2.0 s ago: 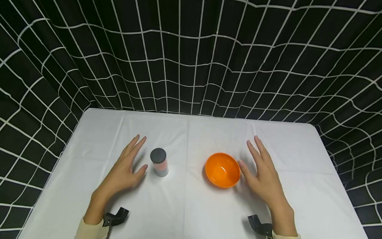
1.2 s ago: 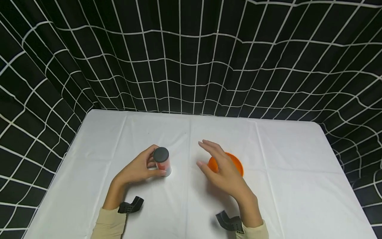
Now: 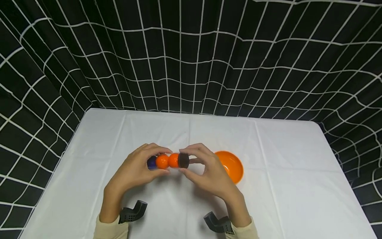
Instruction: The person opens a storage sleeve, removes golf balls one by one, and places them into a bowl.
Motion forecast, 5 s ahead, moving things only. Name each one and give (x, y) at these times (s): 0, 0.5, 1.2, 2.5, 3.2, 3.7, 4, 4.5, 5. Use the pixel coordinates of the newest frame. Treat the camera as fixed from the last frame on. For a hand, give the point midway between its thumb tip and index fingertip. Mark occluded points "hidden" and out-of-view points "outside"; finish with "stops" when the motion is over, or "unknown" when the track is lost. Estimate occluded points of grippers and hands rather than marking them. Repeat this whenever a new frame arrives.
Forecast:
clear plastic golf ball sleeve: (166, 161) (163, 165) (165, 164) (157, 159) (158, 158) (160, 156) stops
dark gray round cap: (183, 160) (181, 167) (183, 163) (178, 167) (182, 169) stops
orange golf ball: (174, 160) (172, 165) (173, 163) (167, 157) (168, 155) (170, 154) (172, 154) (173, 155) (181, 157)
orange golf ball: (162, 161) (160, 164) (160, 163) (153, 159) (155, 158) (156, 156) (157, 155) (158, 155) (166, 155)
blue golf ball: (152, 163) (149, 165) (150, 165) (142, 163) (143, 162) (144, 160) (146, 159) (149, 156) (151, 154)
left hand: (181, 161) (179, 162) (178, 161) (172, 156) (174, 154) (174, 153) stops
right hand: (189, 159) (189, 165) (189, 161) (186, 162) (191, 165) (189, 158) (194, 151) (193, 151) (191, 152)

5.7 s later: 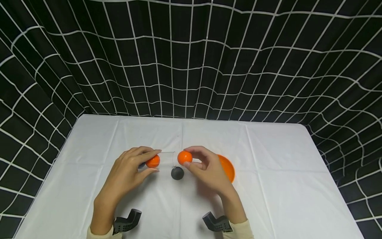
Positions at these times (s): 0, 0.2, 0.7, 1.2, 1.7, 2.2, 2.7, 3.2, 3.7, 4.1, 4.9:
clear plastic golf ball sleeve: (156, 160) (156, 160) (156, 160) (155, 159) (156, 160) (159, 159) (161, 159) stops
orange golf ball: (185, 158) (192, 158) (210, 158) (214, 161) (216, 165) (215, 167) (215, 174) stops
orange golf ball: (153, 161) (153, 161) (153, 161) (152, 160) (153, 161) (156, 161) (159, 160) (160, 162) (162, 159) (159, 158) (181, 159)
blue golf ball: (142, 165) (142, 165) (142, 165) (140, 165) (141, 165) (144, 165) (147, 165) (149, 165) (150, 163) (156, 161) (166, 158)
right hand: (193, 155) (199, 154) (213, 153) (220, 157) (220, 161) (219, 163) (219, 155) (205, 153) (202, 152) (196, 154) (191, 156)

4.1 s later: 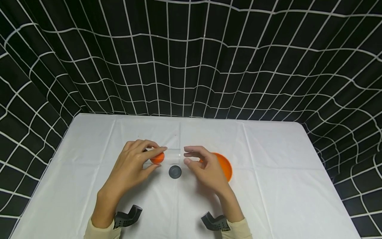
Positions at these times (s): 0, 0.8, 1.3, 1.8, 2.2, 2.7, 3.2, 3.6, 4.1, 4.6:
orange golf ball: (157, 157) (179, 158) (182, 157) (193, 155) (201, 156) (209, 159) (212, 163) (212, 166) (211, 168) (210, 170)
blue golf ball: (154, 160) (164, 157) (163, 157) (147, 160) stops
right hand: (194, 152) (189, 154) (191, 154) (201, 152) (207, 153) (215, 157) (217, 160) (216, 162) (216, 164) (216, 166)

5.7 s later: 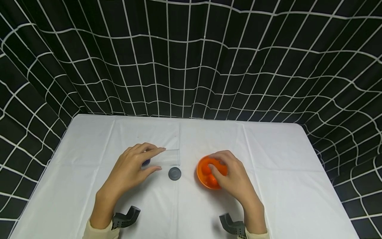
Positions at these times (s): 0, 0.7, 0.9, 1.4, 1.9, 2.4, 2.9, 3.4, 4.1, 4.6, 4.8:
blue golf ball: (146, 162) (147, 162) (146, 163) (147, 163) (154, 161) (161, 159) (180, 161) (184, 161) (199, 160) (209, 159) (207, 163)
right hand: (217, 159) (214, 157) (210, 157) (201, 156) (195, 156) (191, 158) (191, 157) (193, 156) (206, 156) (213, 157) (211, 161)

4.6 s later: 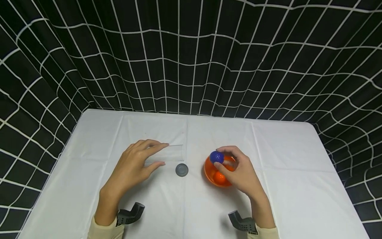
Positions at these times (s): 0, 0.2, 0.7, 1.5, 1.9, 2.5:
clear plastic golf ball sleeve: (164, 153) (166, 153) (166, 154) (167, 155) (165, 156) (157, 162)
blue golf ball: (217, 157) (215, 161) (213, 166) (212, 171) stops
left hand: (177, 151) (178, 151) (179, 151) (180, 152) (179, 152) (171, 158)
right hand: (221, 155) (219, 159) (218, 163) (225, 157) (232, 148) (240, 147)

